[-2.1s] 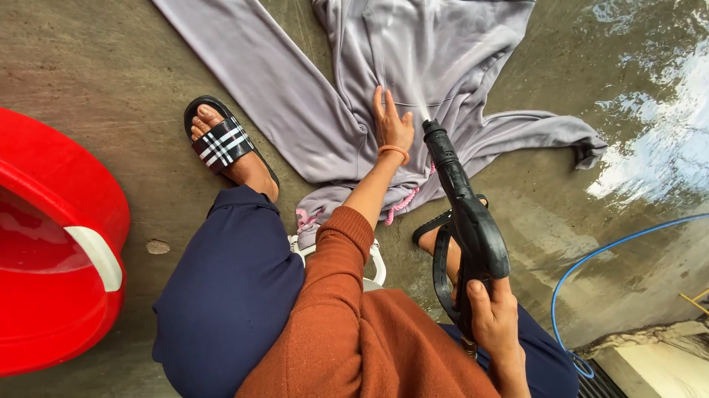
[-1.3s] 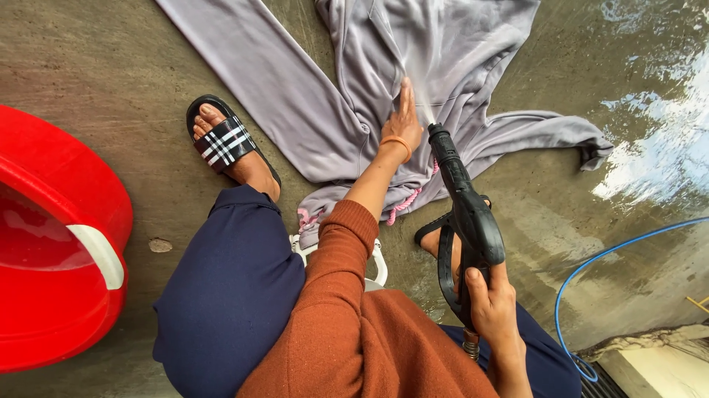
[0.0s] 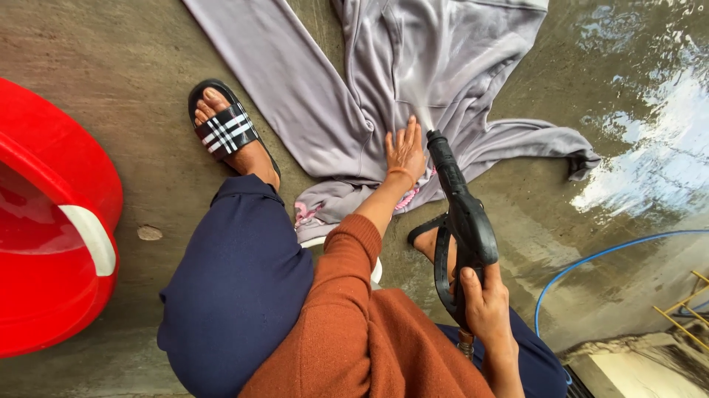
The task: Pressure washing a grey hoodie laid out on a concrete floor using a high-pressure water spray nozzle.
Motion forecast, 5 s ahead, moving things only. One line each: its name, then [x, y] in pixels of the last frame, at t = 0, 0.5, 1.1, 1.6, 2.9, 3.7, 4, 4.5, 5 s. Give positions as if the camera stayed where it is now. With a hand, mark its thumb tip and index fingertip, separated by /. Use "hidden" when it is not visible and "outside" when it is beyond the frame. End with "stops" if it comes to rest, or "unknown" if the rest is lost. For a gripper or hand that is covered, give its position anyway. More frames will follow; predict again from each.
black pressure washer spray gun: [468, 224] [477, 233] [464, 223] [476, 222] [472, 202] [508, 214] [501, 209] [481, 185] [469, 187]
left hand: [417, 155]/[414, 124] [396, 110]/[391, 94] [406, 127]/[404, 98] [408, 94]/[401, 93] [429, 132]/[427, 111] [446, 59]/[422, 49] [442, 82]/[434, 45] [441, 94]/[441, 65] [417, 130]/[413, 92]
right hand: [466, 271]/[471, 252] [475, 284]/[482, 259] [461, 267]/[467, 250] [475, 281]/[481, 255] [470, 246]/[475, 233] [502, 270]/[504, 247] [494, 262]/[499, 238] [477, 236]/[483, 218] [468, 240]/[470, 221]

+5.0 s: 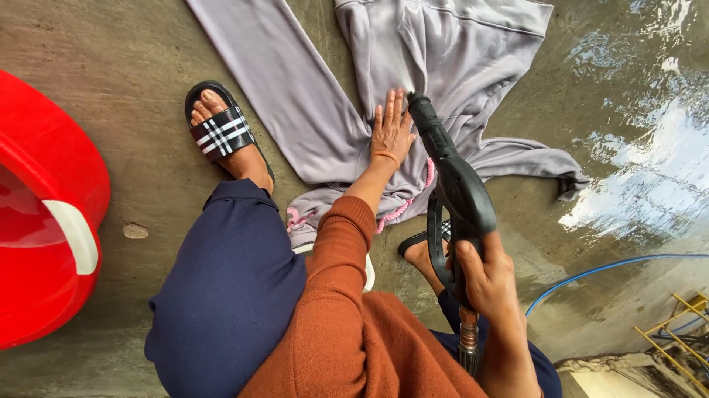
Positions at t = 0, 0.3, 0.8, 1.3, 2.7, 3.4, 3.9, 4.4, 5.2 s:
black pressure washer spray gun: [462, 192] [465, 236] [454, 255] [481, 287] [555, 275] [525, 241] [492, 245] [492, 277] [519, 259]
grey hoodie with pink drawstring: [427, 102] [418, 114] [423, 112] [421, 114] [413, 112] [435, 100] [422, 107] [417, 140] [413, 103]
left hand: [413, 137]/[409, 99] [403, 175]/[402, 139] [388, 180]/[387, 169] [383, 176]/[384, 171] [429, 178]/[426, 183] [437, 21]/outside [417, 130]/[425, 94] [397, 139]/[398, 114] [387, 56]/[398, 47]
right hand: [460, 245]/[463, 227] [466, 291]/[467, 271] [451, 309]/[456, 280] [477, 327]/[478, 303] [540, 317]/[542, 295] [514, 283]/[516, 264] [485, 285]/[487, 263] [484, 328]/[492, 305] [510, 308]/[511, 278]

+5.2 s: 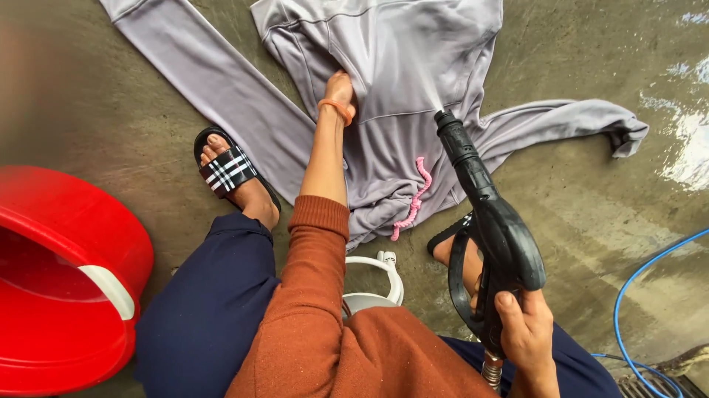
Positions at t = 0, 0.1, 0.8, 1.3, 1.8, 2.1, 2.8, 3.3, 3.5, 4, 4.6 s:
black pressure washer spray gun: [501, 238] [495, 237] [522, 209] [533, 184] [465, 150] [389, 169] [527, 237] [523, 264] [518, 264] [511, 260] [488, 248]
grey hoodie with pink drawstring: [388, 111] [390, 114] [391, 100] [382, 109] [383, 112] [383, 112] [386, 106] [385, 96] [379, 99] [370, 100] [369, 100]
left hand: [347, 79]/[356, 67] [363, 67]/[373, 71] [354, 38]/[360, 41] [375, 91]/[361, 59] [392, 113]/[386, 74] [392, 110]/[387, 75] [378, 100]/[378, 68] [450, 81]/[436, 65] [426, 76]/[423, 79] [418, 81]/[415, 72] [412, 89]/[413, 68]
right hand: [501, 294]/[500, 260] [496, 291]/[494, 260] [517, 262]/[516, 239] [526, 233]/[532, 212] [469, 204]/[475, 171] [408, 219]/[413, 170] [524, 276]/[521, 257] [516, 312]/[512, 292] [513, 309]/[506, 290] [508, 307]/[503, 282] [485, 291]/[480, 270]

